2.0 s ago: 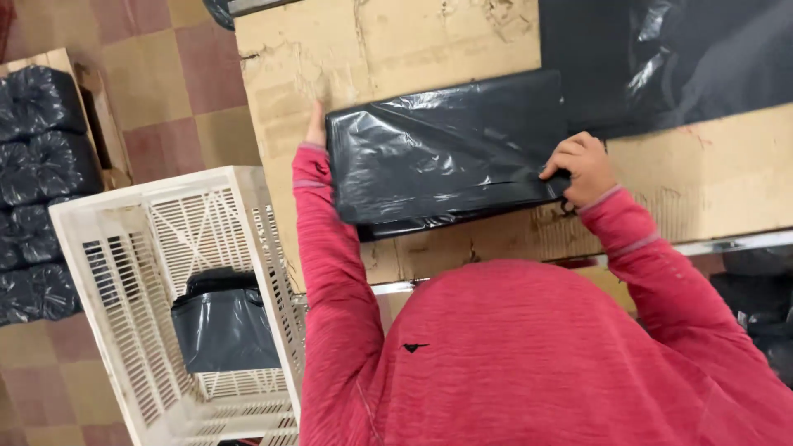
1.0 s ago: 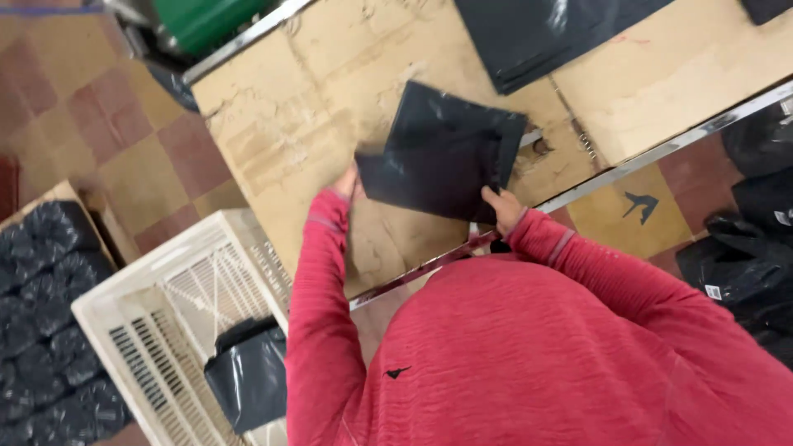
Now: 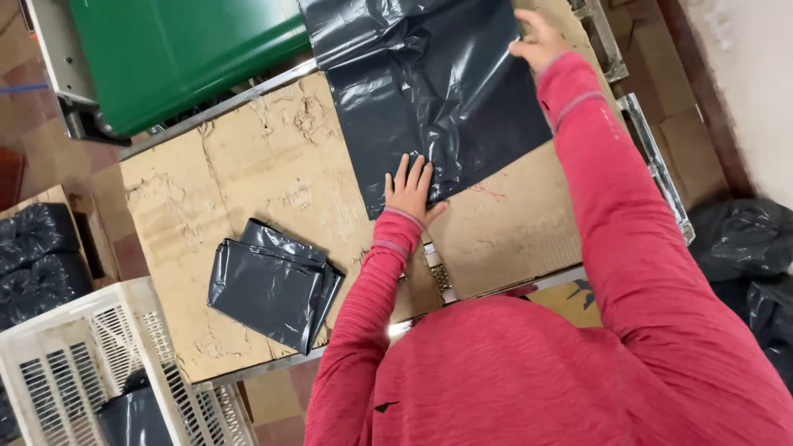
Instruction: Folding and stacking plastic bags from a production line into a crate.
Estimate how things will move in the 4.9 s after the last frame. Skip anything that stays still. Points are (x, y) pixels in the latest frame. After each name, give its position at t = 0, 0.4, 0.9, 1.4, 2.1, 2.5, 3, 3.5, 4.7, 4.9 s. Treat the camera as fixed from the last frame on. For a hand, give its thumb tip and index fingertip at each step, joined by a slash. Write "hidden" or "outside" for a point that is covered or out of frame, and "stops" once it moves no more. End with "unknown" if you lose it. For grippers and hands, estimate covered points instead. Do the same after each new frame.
black plastic bag bundle: (428, 87) (438, 109) (484, 190) (428, 215) (433, 129) (440, 138) (461, 192) (454, 185) (513, 191) (472, 216)
black smartphone: (604, 128) (604, 128) (604, 128) (604, 128) (604, 128) (604, 128) (604, 128) (594, 140) (614, 149) (605, 148)
left hand: (447, 205)/(429, 164) (439, 202)/(408, 164) (382, 281)/(379, 268) (263, 191)/(287, 161) (358, 149)/(343, 142) (455, 160)/(448, 138) (359, 162)/(359, 159) (417, 280)/(407, 259) (454, 191)/(445, 195) (422, 202)/(407, 196)
right hand: (509, 48)/(513, 16) (485, 69)/(471, 52) (574, 174)/(562, 153) (603, 111)/(574, 113) (482, 66)/(515, 42) (473, 32)/(490, 31) (543, 190)/(545, 184) (586, 165)/(634, 121) (549, 222)/(551, 228) (592, 195)/(648, 167)

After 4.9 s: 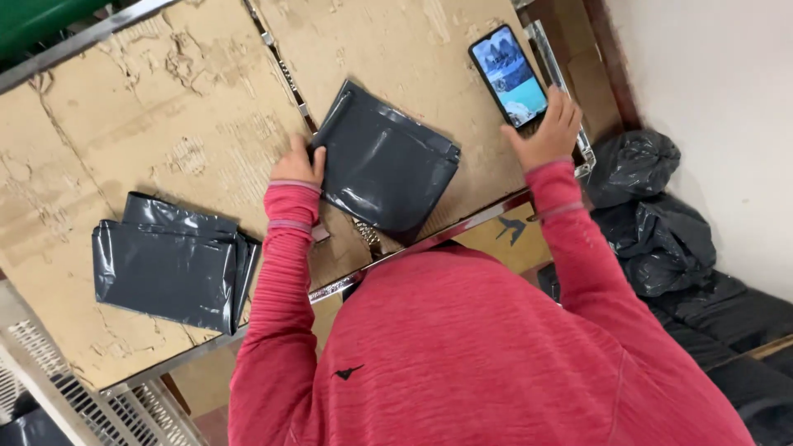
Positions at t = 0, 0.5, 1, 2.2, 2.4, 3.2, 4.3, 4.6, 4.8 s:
black plastic bag bundle: (174, 263) (174, 263) (174, 263) (174, 263) (174, 263) (239, 260) (88, 377) outside (102, 409)
black plastic bag bundle: (387, 161) (372, 152) (372, 152) (389, 172) (411, 156) (282, 197) (113, 336) (31, 434) (105, 402)
black smartphone: (508, 77) (505, 94) (499, 80) (500, 71) stops
left hand: (330, 150)/(312, 144) (485, 143)/(497, 115) (470, 117)/(468, 87) (348, 166)/(337, 159) (284, 203)/(266, 187) (197, 206)/(189, 207) (52, 387)/(1, 393) outside (142, 413)/(133, 420)
right hand: (499, 127)/(547, 94) (500, 117)/(535, 70) (534, 82)/(526, 54) (408, 158)/(416, 128) (436, 133)/(450, 132) (303, 172)/(292, 157) (174, 267)/(151, 258) (29, 409)/(29, 393) (81, 398)/(82, 379)

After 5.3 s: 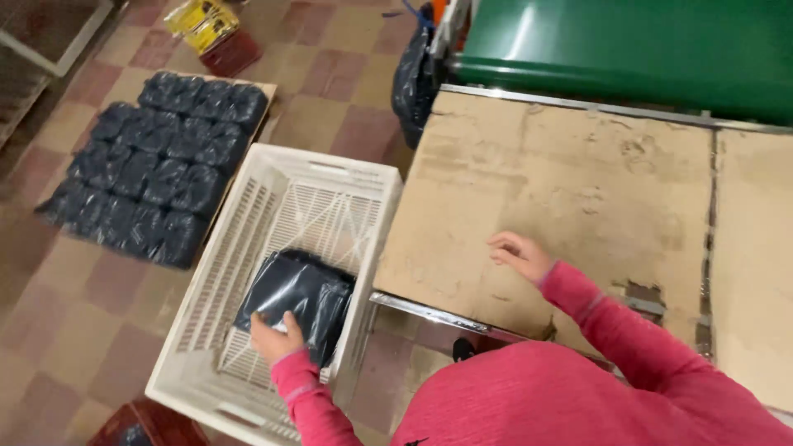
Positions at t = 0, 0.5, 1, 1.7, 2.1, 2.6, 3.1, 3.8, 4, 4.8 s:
black plastic bag bundle: hidden hidden hidden hidden hidden hidden (592, 68) (619, 178) (589, 190) (664, 203)
left hand: (294, 314)/(261, 313) (555, 258)/(543, 228) (595, 277)/(566, 237) (591, 238)/(573, 228) (570, 134)/(569, 142) (565, 112)/(569, 120) (554, 108)/(543, 122) (608, 244)/(589, 234) (594, 230)/(577, 198) (472, 282)/(482, 262)
right hand: (493, 255)/(485, 245) (687, 318)/(699, 304) (674, 316)/(703, 294) (715, 289)/(725, 284) (763, 177)/(744, 175) (768, 156)/(746, 155) (757, 139)/(733, 148) (655, 234)/(649, 234) (627, 238)/(631, 237) (728, 260)/(707, 242)

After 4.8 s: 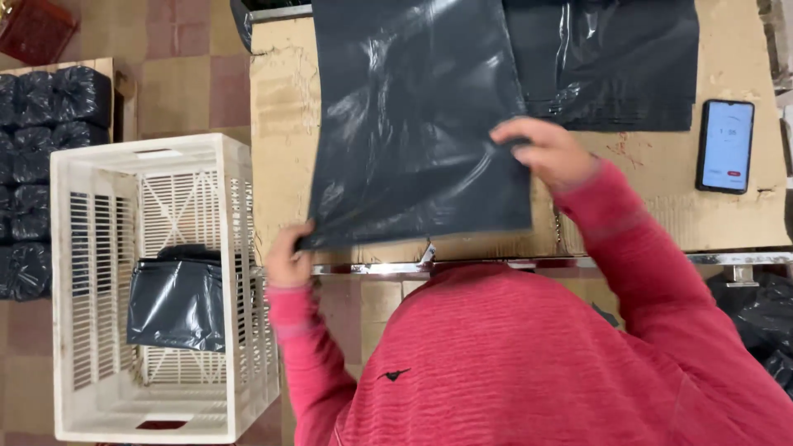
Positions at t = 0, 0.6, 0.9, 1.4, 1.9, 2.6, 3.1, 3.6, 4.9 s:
black plastic bag bundle: (419, 124) (382, 102) (392, 83) (397, 60) (405, 121) (389, 169) (397, 194) (395, 172) (395, 172)
black plastic bag bundle: (607, 62) (607, 62) (607, 62) (607, 62) (607, 62) (607, 62) (607, 62) (589, 64) outside
left hand: (316, 248)/(315, 226) (205, 75)/(245, 64) (314, 89)/(295, 86) (331, 85)/(306, 68) (295, 117)/(338, 122) (350, 228)/(348, 227) (340, 189)/(344, 201) (431, 148)/(427, 126) (492, 148)/(498, 129)
right hand: (516, 152)/(496, 140) (497, 72)/(505, 72) (452, 24)/(458, 21) (438, 11)/(456, 8) (489, 144)/(490, 146) (393, 232)/(377, 209) (444, 219)/(442, 217) (646, 76)/(662, 74) (680, 44)/(683, 31)

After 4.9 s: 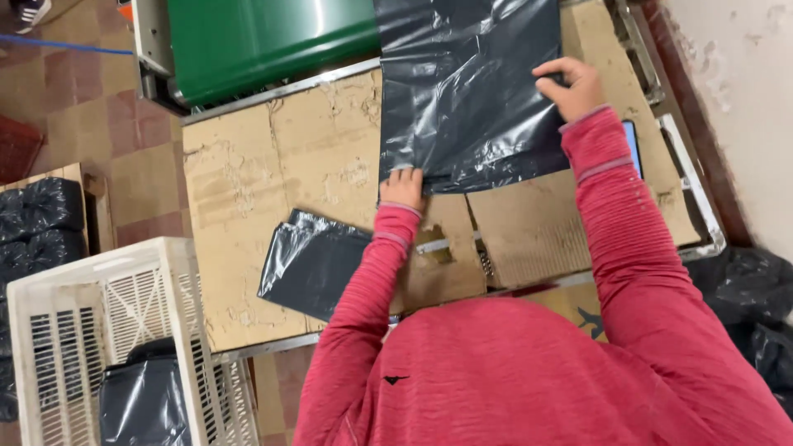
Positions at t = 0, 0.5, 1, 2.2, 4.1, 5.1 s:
black plastic bag bundle: (315, 264) (315, 264) (315, 264) (315, 264) (315, 264) (359, 253)
black plastic bag bundle: (471, 93) (488, 220) (467, 125) (483, 172) (565, 227) (316, 264)
left hand: (419, 198)/(419, 181) (417, 333)/(436, 322) (369, 106)/(358, 100) (370, 144)/(395, 143) (494, 237)/(487, 237) (308, 244)/(306, 243)
right hand: (538, 86)/(535, 77) (666, 238)/(667, 228) (527, 70)/(541, 75) (565, 161)/(562, 166) (580, 222)/(572, 216) (393, 236)/(402, 222)

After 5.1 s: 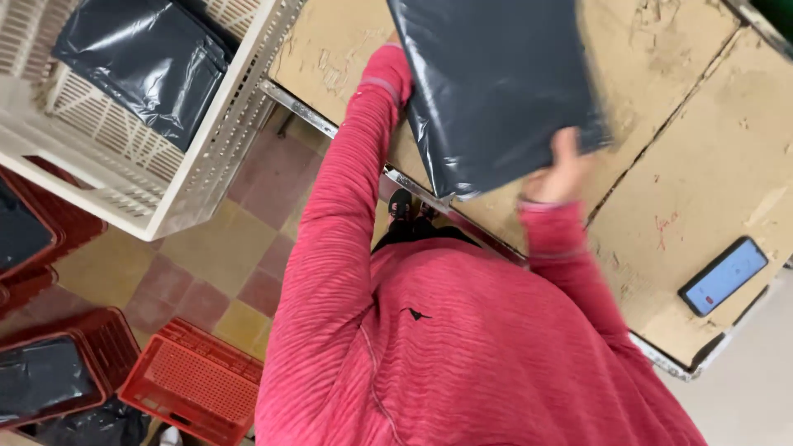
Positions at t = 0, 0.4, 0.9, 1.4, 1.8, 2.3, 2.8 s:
black plastic bag bundle: (477, 105) (464, 105) (457, 131) (141, 75) (155, 83) (203, 80) (220, 92)
black plastic bag bundle: (498, 87) (464, 103) (466, 128) (164, 73) (177, 82) (220, 82) (233, 91)
left hand: (437, 40)/(431, 36) (409, 38)/(403, 46) (448, 81)/(446, 55) outside (112, 22)/(93, 27) (183, 20)/(153, 19) (197, 15)/(169, 14)
right hand: (555, 133)/(571, 128) (507, 148)/(514, 145) (496, 135)/(529, 95) (231, 62)/(213, 25) (226, 81)/(208, 39) (247, 171)/(241, 165) (260, 116)/(252, 109)

